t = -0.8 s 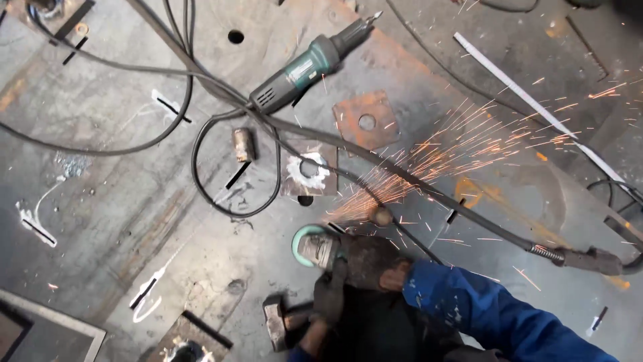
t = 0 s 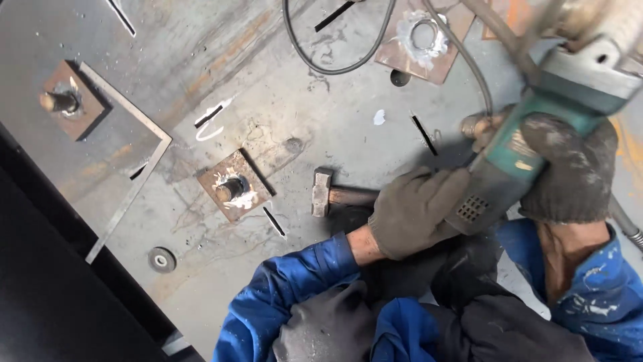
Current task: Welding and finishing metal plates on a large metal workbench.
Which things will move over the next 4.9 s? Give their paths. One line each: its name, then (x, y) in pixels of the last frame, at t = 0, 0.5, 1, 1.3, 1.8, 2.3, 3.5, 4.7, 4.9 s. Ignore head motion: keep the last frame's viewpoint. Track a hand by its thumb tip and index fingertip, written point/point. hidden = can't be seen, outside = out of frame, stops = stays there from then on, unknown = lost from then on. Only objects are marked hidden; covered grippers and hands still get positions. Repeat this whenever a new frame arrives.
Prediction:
green angle grinder: (543, 123) (546, 141) (283, 42) (182, 54) (179, 51) (188, 100) stops
square steel plate with white-ringed hole: (424, 38) (424, 38) (424, 38) (424, 38) (402, 55) (386, 87) (383, 85) (380, 87) (377, 88)
short cylindrical steel pin: (474, 126) (474, 126) (474, 126) (474, 126) (474, 126) hidden (478, 110) (385, 92) (380, 91)
left hand: (463, 225)/(461, 168) (466, 251)/(484, 174) (301, 121)/(259, 85) (221, 107)/(188, 93) (222, 104)/(169, 94) (366, 138)/(380, 59) (389, 127)/(358, 64) (395, 128)/(354, 75) (394, 130)/(353, 76)
right hand: (531, 122)/(524, 98) (563, 134)/(538, 113) (434, 110)/(459, 56) (412, 101)/(430, 57) (401, 107)/(413, 67) (400, 159)/(396, 133) (487, 121)/(509, 107) (382, 107)/(391, 79) (379, 107)/(385, 72)

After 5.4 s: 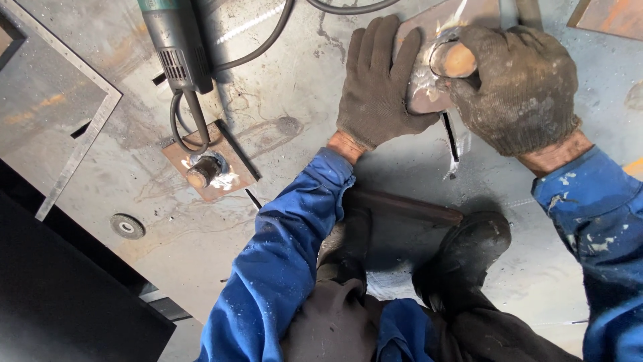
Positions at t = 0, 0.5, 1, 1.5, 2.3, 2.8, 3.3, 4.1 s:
short cylindrical steel pin: (456, 59) (444, 58) (450, 70) (444, 75) (431, 79) (434, 76) (442, 70) (453, 60)
small sledgehammer: (390, 204) (390, 204) (390, 204) (362, 198) (490, 144) (489, 143) (489, 148) (530, 211)
left hand: (444, 107)/(416, 31) (441, 107)/(416, 29) (440, 110)/(418, 29) (444, 90)/(443, 37) (445, 101)/(438, 39) (444, 102)/(442, 38) (444, 106)/(421, 16) (423, 128)/(389, 44)
right hand: (450, 85)/(466, 39) (459, 67)/(456, 37) (446, 86)/(464, 45) (383, 199)/(384, 185) (471, 171)/(477, 149) (472, 174)/(478, 162) (470, 173)/(470, 160) (525, 234)/(552, 216)

